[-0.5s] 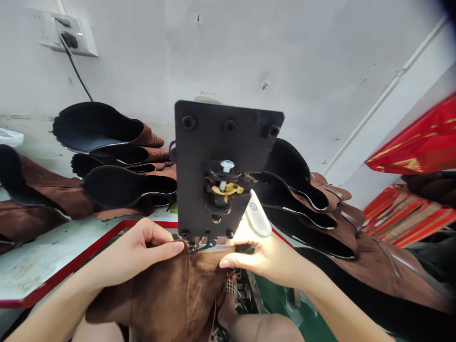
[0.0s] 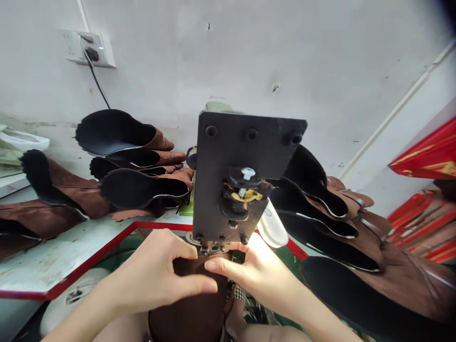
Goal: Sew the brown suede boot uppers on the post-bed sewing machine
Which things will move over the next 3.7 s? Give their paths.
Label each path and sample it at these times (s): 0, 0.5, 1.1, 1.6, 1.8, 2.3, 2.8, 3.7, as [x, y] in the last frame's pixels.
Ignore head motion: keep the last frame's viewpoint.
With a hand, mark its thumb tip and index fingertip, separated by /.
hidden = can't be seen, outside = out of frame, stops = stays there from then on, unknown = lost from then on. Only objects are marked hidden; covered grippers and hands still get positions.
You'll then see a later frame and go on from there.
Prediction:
brown suede boot upper: [194, 306] [198, 299] [169, 314] outside outside outside [251, 327] [221, 301]
left hand: [203, 270]/[184, 279] [189, 263]/[156, 285] [149, 284]/[112, 312] outside outside outside unknown
right hand: [208, 258]/[205, 248] [232, 270]/[233, 267] [208, 278]/[224, 266] [254, 324]/[247, 317] [262, 326]/[254, 317] [276, 326]/[263, 306] [265, 283]/[251, 274] [242, 250]/[237, 245]

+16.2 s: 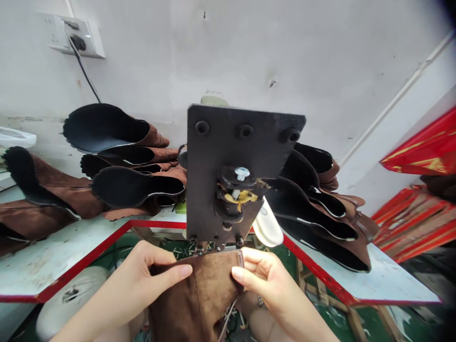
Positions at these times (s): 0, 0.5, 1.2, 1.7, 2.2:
brown suede boot upper: [198, 296] [173, 308] outside outside outside
left hand: [190, 262]/[178, 287] [156, 277]/[135, 315] outside outside outside
right hand: [228, 273]/[218, 267] [199, 277]/[210, 290] [257, 333]/[244, 294] [273, 332]/[263, 287] [254, 278]/[243, 273]

